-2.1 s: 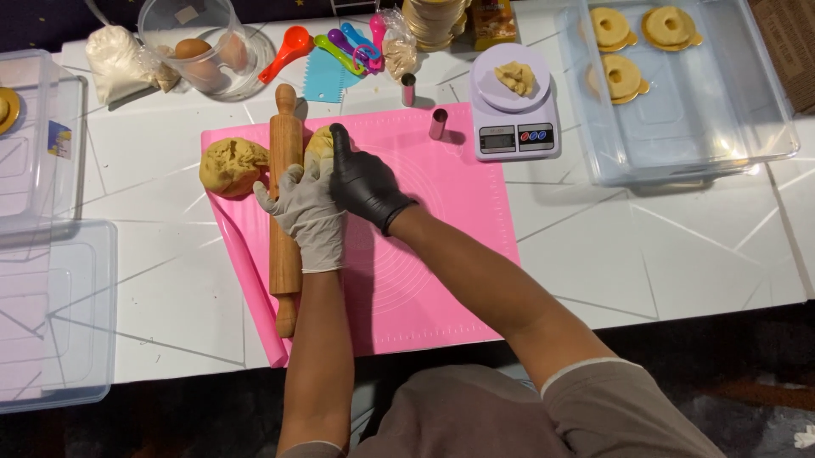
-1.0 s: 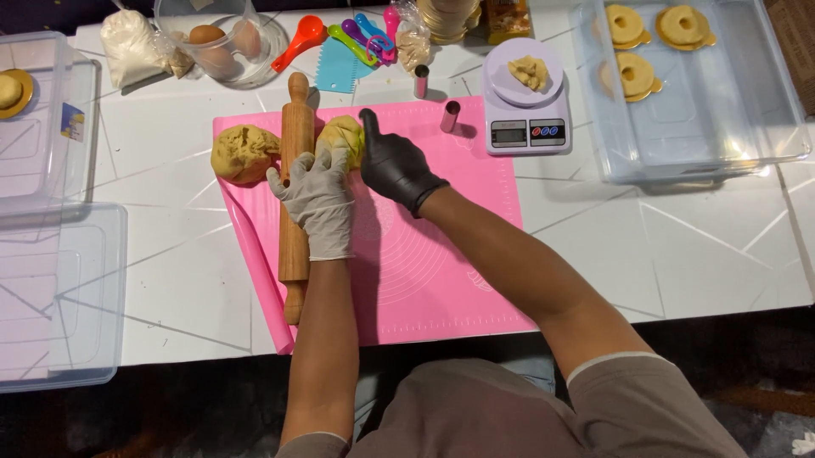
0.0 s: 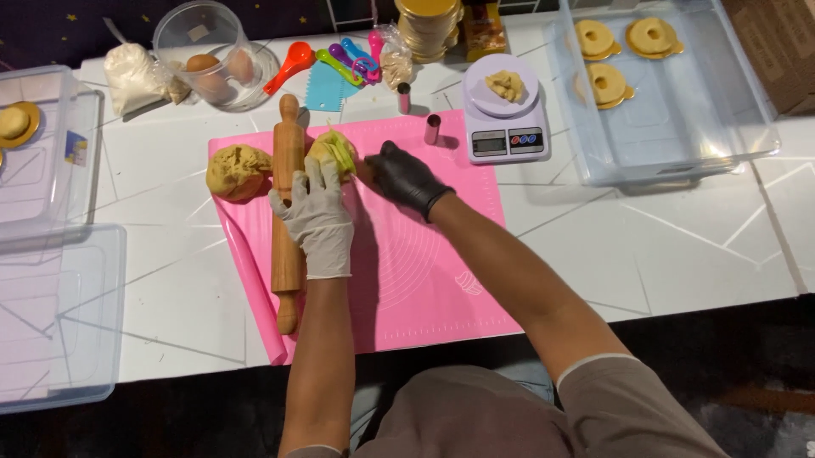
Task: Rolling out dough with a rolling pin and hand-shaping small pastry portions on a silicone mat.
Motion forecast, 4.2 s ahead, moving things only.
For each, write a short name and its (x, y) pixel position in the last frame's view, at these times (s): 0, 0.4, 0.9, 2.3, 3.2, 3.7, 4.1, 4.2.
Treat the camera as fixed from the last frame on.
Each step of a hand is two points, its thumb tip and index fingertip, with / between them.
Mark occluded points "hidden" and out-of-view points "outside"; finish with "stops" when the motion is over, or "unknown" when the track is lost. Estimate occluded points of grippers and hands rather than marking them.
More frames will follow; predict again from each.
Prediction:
small dough portion: (506, 85) (506, 85) (506, 85) (506, 85) (506, 85) (506, 85) (504, 90) (500, 107)
tiny dough scrap: (363, 168) (410, 193) hidden hidden hidden hidden hidden hidden
left hand: (332, 198)/(326, 160) (344, 208)/(334, 181) (368, 213)/(347, 194) (390, 221)/(395, 207) stops
right hand: (376, 182)/(363, 159) (406, 198)/(407, 187) (506, 95)/(503, 82) (488, 104)/(502, 67) (470, 205)/(470, 202) (498, 115)/(499, 95) (496, 98)/(489, 81) (490, 120)/(483, 98)

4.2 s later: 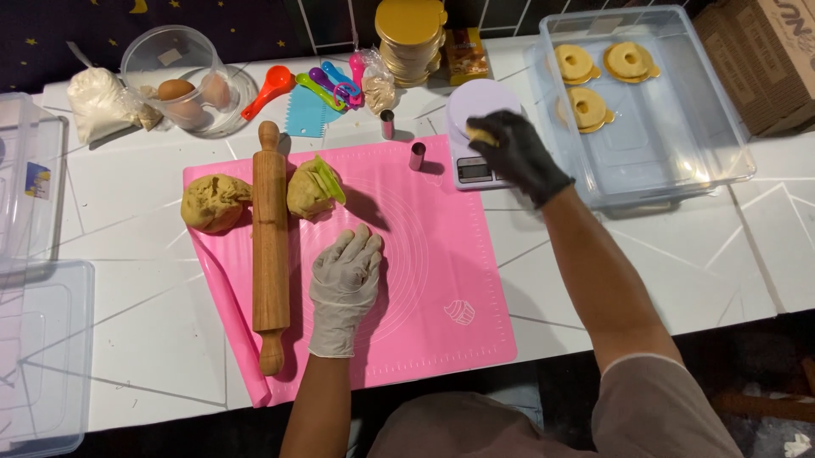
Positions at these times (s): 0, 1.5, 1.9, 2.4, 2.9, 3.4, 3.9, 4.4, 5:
small dough portion: (481, 135) (427, 276) (433, 277) (430, 271) (431, 273) (429, 274) (428, 274) (431, 270) (426, 277)
left hand: (377, 253)/(380, 241) (415, 281)/(425, 259) (427, 289)/(419, 268) (417, 276)/(411, 260) (422, 282)/(419, 265) (435, 284)/(426, 270) (418, 272)/(412, 275) (424, 280)/(424, 271) (421, 298)/(421, 267)
right hand: (472, 146)/(464, 125) (446, 290)/(427, 275) (462, 289)/(443, 282) (433, 290)/(430, 271) (442, 290)/(428, 269) (437, 285)/(425, 267) (429, 276)/(421, 267) (436, 286)/(425, 264) (428, 289)/(425, 274)

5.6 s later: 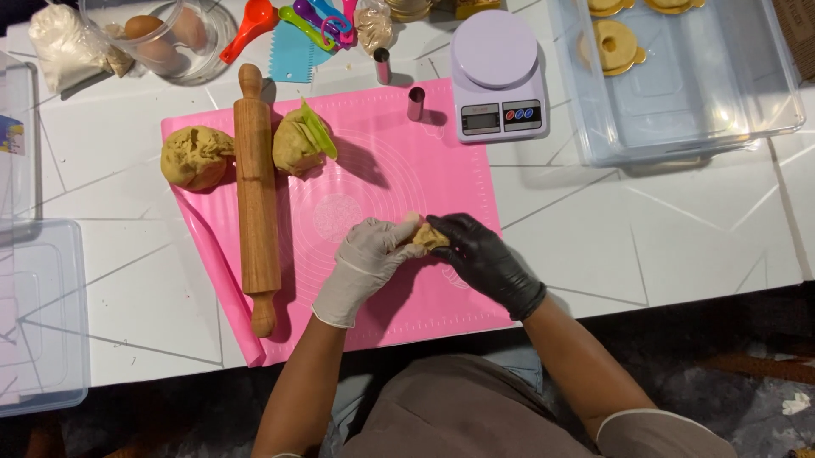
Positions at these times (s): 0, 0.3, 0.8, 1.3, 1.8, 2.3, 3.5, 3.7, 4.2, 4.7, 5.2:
left hand: (420, 250)/(418, 227) (414, 241)/(412, 235) (419, 240)/(417, 237) (415, 240)/(409, 229) (405, 245)/(399, 246) (419, 252)/(409, 222) (412, 244)/(400, 220) (404, 238)/(400, 229) (393, 231)/(393, 228) (396, 233)/(395, 228) (405, 250)/(411, 220)
right hand: (433, 249)/(428, 222) (431, 243)/(425, 232) (433, 245)/(427, 236) (425, 245)/(416, 232) (437, 249)/(422, 234) (431, 252)/(426, 232) (420, 240)/(416, 219) (415, 239)/(411, 232) (413, 240)/(409, 227) (425, 237)/(419, 228) (432, 253)/(426, 242)

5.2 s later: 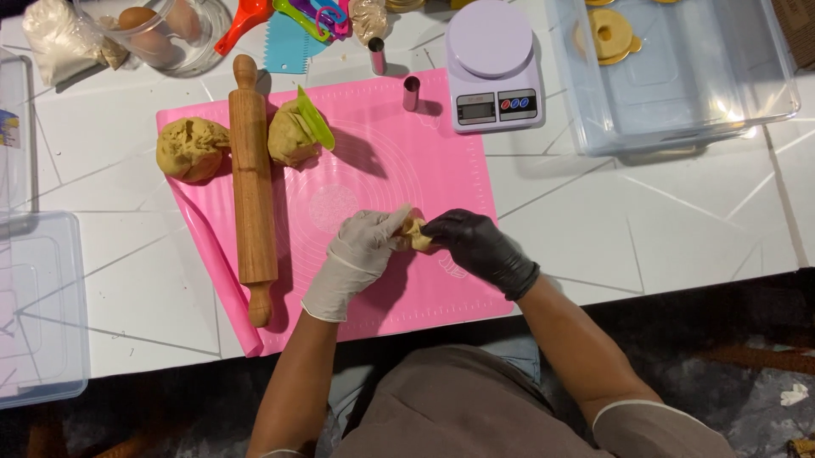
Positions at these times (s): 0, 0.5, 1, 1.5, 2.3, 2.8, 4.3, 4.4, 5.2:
wooden rolling pin: (253, 187) (253, 187) (253, 187) (253, 187) (253, 187) (253, 187) (234, 177) (218, 176) (428, 276)
small dough portion: (416, 234) (418, 243) (432, 243) (431, 243) (428, 240) (425, 239) (432, 242) (432, 239) (427, 224)
left hand: (404, 240)/(409, 210) (415, 248)/(420, 229) (420, 248)/(421, 228) (416, 247)/(432, 236) (409, 245)/(412, 219) (405, 244)/(419, 222) (272, 236)/(230, 221) (264, 240)/(222, 223) (359, 310)/(354, 264)
right hand: (430, 241)/(424, 231) (421, 251)/(419, 234) (442, 259)/(443, 231) (440, 247)/(436, 237) (434, 252)/(433, 223) (430, 249)/(427, 224) (417, 260)/(421, 229) (425, 256)/(423, 222) (493, 279)/(504, 211)

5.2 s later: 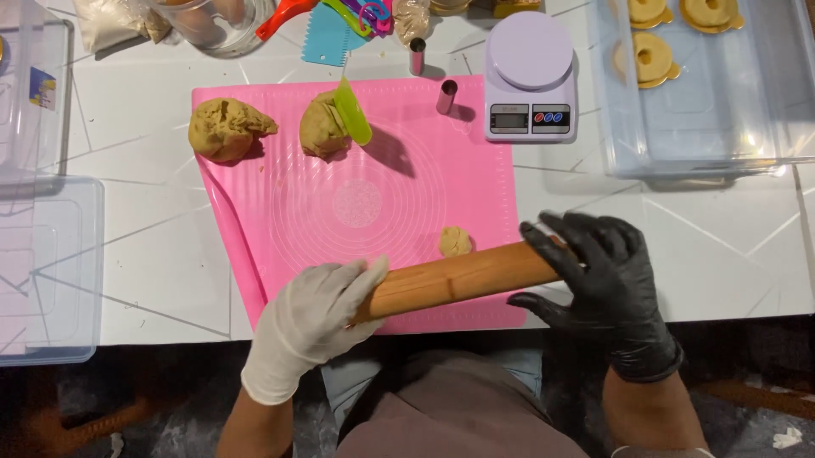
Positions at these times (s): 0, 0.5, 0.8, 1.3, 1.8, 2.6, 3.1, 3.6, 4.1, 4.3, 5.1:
wooden rolling pin: (452, 279) (460, 260) (458, 235) (460, 260) (457, 242) (458, 234) (454, 274) (448, 215) (452, 281) (450, 261) (454, 269)
small dough portion: (455, 240) (455, 240) (455, 240) (455, 240) (455, 240) (453, 216) (459, 273) (448, 196) (456, 277) (456, 274) (455, 249)
left hand: (377, 305)/(380, 260) (405, 290)/(397, 234) (403, 231)/(388, 205) (408, 275)/(406, 226) (399, 243)/(368, 181) (399, 226)/(348, 170) (398, 305)/(362, 246) (402, 243)/(380, 182) (395, 306)/(388, 259) (391, 261)/(381, 210) (402, 300)/(369, 229)
right hand: (516, 289)/(537, 223) (519, 275)/(525, 228) (519, 228)/(528, 209) (527, 260)/(524, 231) (518, 236)/(533, 186) (520, 219)/(523, 181) (512, 292)/(525, 245) (498, 217)/(514, 189) (509, 298)/(511, 248) (505, 272)/(507, 216) (513, 280)/(517, 233)

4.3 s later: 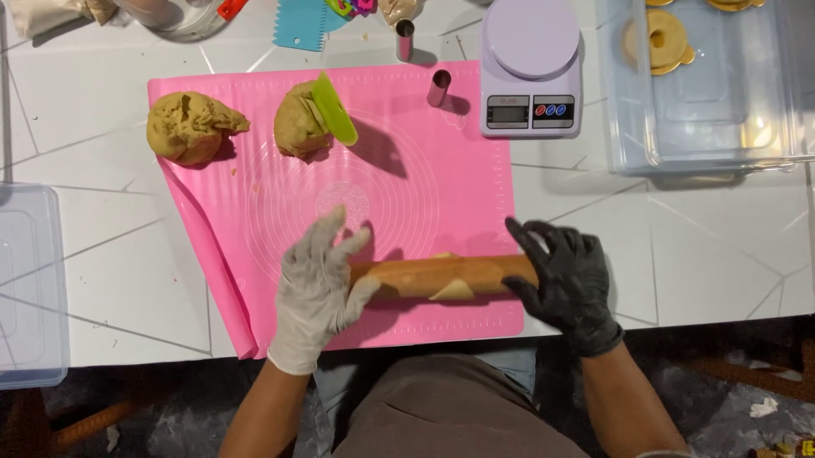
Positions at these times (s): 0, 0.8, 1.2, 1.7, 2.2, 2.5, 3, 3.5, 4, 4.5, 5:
wooden rolling pin: (446, 276) (449, 286) (444, 247) (445, 247) (438, 207) (444, 246) (444, 266) (438, 200) (434, 190) (434, 217) (441, 232)
small dough portion: (452, 289) (453, 257) (451, 253) (451, 251) (447, 206) (451, 255) (447, 276) (444, 196) (443, 186) (443, 218) (449, 245)
left hand: (382, 279)/(369, 224) (395, 317)/(357, 243) (375, 227)/(315, 167) (380, 241)/(312, 186) (353, 162)/(278, 120) (375, 239)/(319, 183) (381, 279)/(324, 212) (351, 152)/(277, 110) (357, 158)/(279, 108) (371, 204)/(304, 151) (384, 251)/(326, 184)
right hand: (504, 281)/(506, 221) (513, 293)/(517, 241) (505, 221)/(524, 167) (499, 240)/(521, 180) (490, 167)/(518, 109) (490, 250)/(517, 191) (503, 280)/(511, 220) (490, 157)/(527, 91) (486, 142)/(525, 80) (482, 209)/(513, 146) (489, 240)/(508, 185)

